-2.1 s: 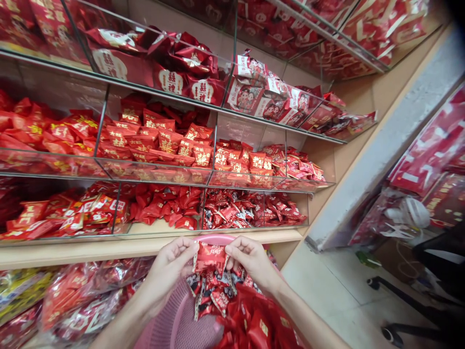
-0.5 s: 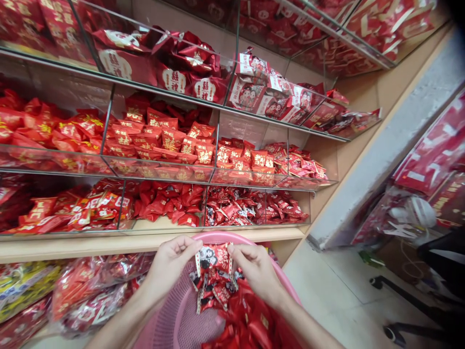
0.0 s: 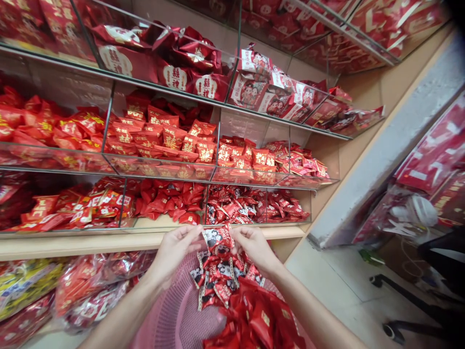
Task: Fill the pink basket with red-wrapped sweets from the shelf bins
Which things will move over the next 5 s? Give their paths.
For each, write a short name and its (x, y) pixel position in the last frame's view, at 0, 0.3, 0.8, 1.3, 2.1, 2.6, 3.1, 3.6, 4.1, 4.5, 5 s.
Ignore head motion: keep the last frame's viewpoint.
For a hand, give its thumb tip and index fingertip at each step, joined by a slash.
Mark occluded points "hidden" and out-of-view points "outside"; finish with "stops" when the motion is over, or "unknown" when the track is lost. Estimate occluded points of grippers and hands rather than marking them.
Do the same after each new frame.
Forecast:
red sweet with cartoon couple print: (218, 238) (234, 240) hidden hidden hidden hidden hidden hidden hidden hidden hidden
red sweet with cartoon couple print: hidden hidden hidden hidden (239, 202) (216, 236) (214, 258) (215, 260) (216, 246) (213, 257) (184, 306)
left hand: (203, 226)/(205, 230) (176, 232)/(179, 232) (166, 254)/(167, 252) (171, 263)/(172, 263) (168, 262)/(171, 261) (194, 239)/(201, 231) (203, 247)/(203, 254) (200, 250)/(201, 256) (201, 236)/(200, 241) (183, 243)/(183, 237) (179, 261)/(182, 251)
right hand: (231, 229)/(232, 241) (242, 231)/(251, 241) (241, 240)/(239, 239) (230, 214)/(230, 211) (241, 203)/(240, 206) (228, 236)/(231, 241) (228, 244)/(227, 247) (227, 246)/(228, 254) (227, 236)/(226, 241) (218, 247)/(224, 253) (194, 287)/(191, 291)

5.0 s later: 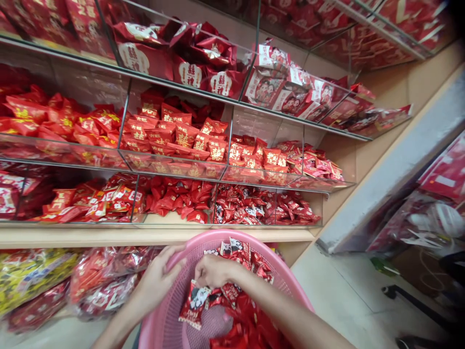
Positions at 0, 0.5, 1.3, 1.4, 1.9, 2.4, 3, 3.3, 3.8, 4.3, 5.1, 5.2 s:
red sweet with cartoon couple print: hidden hidden (252, 212) (252, 216) (237, 224) (223, 242) (225, 252) (222, 248) (200, 279) (197, 272) stops
left hand: (188, 258)/(191, 248) (187, 262)/(190, 252) (185, 263)/(189, 254) (185, 262)/(189, 254) (199, 244)/(203, 242) (213, 243)/(212, 257) (207, 244)/(208, 256) (200, 242)/(198, 258) (176, 258)/(179, 253) (175, 261)/(180, 251) stops
right hand: (202, 285)/(199, 288) (229, 221)/(228, 225) (254, 209)/(255, 215) (255, 210)/(257, 214) (249, 226)/(252, 237) (234, 247)/(234, 256) (235, 256)/(238, 269) (232, 250)/(235, 262) (208, 264)/(210, 266) (212, 239)/(208, 241) (225, 212)/(222, 209) (226, 211)/(223, 211)

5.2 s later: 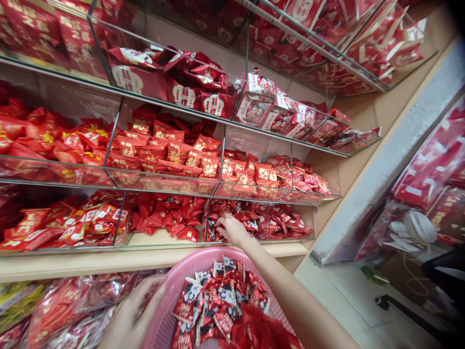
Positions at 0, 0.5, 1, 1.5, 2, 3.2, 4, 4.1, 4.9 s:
red sweet with cartoon couple print: hidden (227, 230) (235, 226) (208, 291) (210, 292) (193, 286) stops
left hand: (163, 292)/(168, 277) (163, 292)/(168, 281) (166, 286)/(171, 277) (199, 293)/(195, 306) (200, 296)/(193, 317) (157, 287)/(161, 287) (160, 292)/(162, 293) (161, 291)/(163, 291) (166, 292)/(167, 300)
right hand: (219, 227)/(216, 227) (231, 227)/(227, 225) (243, 222)/(240, 218) (231, 272)/(227, 260) (223, 266)/(221, 279) (218, 247)/(216, 252) (236, 226)/(232, 228) unknown

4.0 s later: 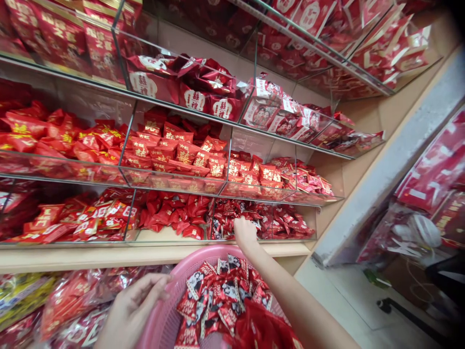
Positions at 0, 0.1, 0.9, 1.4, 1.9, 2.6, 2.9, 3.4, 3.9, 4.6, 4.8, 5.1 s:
red sweet with cartoon couple print: hidden hidden hidden (240, 226) (222, 279) (217, 277) (211, 273) (237, 248) (219, 263) hidden hidden hidden
red sweet with cartoon couple print: hidden hidden hidden hidden hidden hidden hidden hidden hidden hidden (257, 217) (259, 226)
left hand: (170, 284)/(172, 286) (171, 284)/(172, 284) (177, 285)/(177, 293) (177, 283)/(180, 284) (203, 263)/(207, 266) (205, 272)/(205, 276) (200, 266)/(196, 281) (174, 273)/(175, 268) (170, 288)/(170, 278) (172, 290)/(171, 280) (173, 290)/(172, 281) (175, 286)/(173, 277)

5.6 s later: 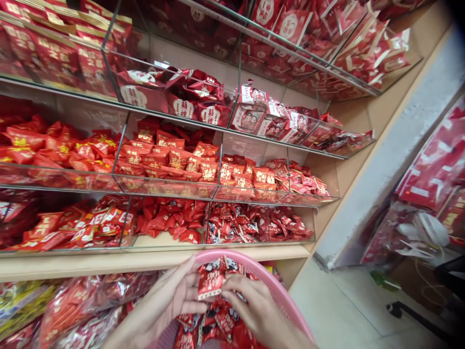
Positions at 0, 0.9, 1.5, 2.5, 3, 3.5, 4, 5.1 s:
red sweet with cartoon couple print: (211, 280) (214, 276) (239, 266) hidden hidden hidden hidden hidden
red sweet with cartoon couple print: hidden hidden hidden hidden (252, 233) (255, 239) (221, 269) hidden
left hand: (196, 262)/(206, 264) (205, 278)/(207, 281) (183, 267)/(185, 270) (166, 294)/(171, 281) (166, 295)/(171, 284) (167, 295)/(171, 286) (205, 287)/(212, 295) (175, 281)/(176, 287)
right hand: (229, 298)/(217, 295) (228, 278)/(228, 289) (247, 261)/(252, 272) (259, 232)/(259, 241) (250, 225)/(250, 228) (263, 234)/(264, 236) (237, 270)/(240, 280) (234, 288)/(241, 295)

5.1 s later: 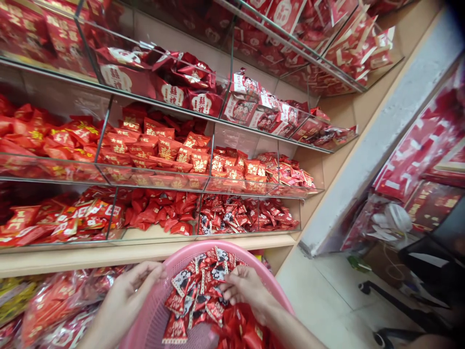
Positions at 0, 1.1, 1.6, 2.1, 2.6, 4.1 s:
red sweet with cartoon couple print: hidden (233, 208) (235, 212) (244, 257) (236, 264) hidden
left hand: (166, 271)/(167, 276) (154, 291)/(158, 284) (154, 292)/(159, 282) (155, 289)/(160, 280) (156, 290)/(161, 281) (175, 265)/(178, 261)
right hand: (224, 275)/(231, 280) (234, 205)/(231, 206) (240, 209)/(238, 212) (253, 249)/(257, 249) (244, 257)/(247, 257) (245, 232)/(245, 245)

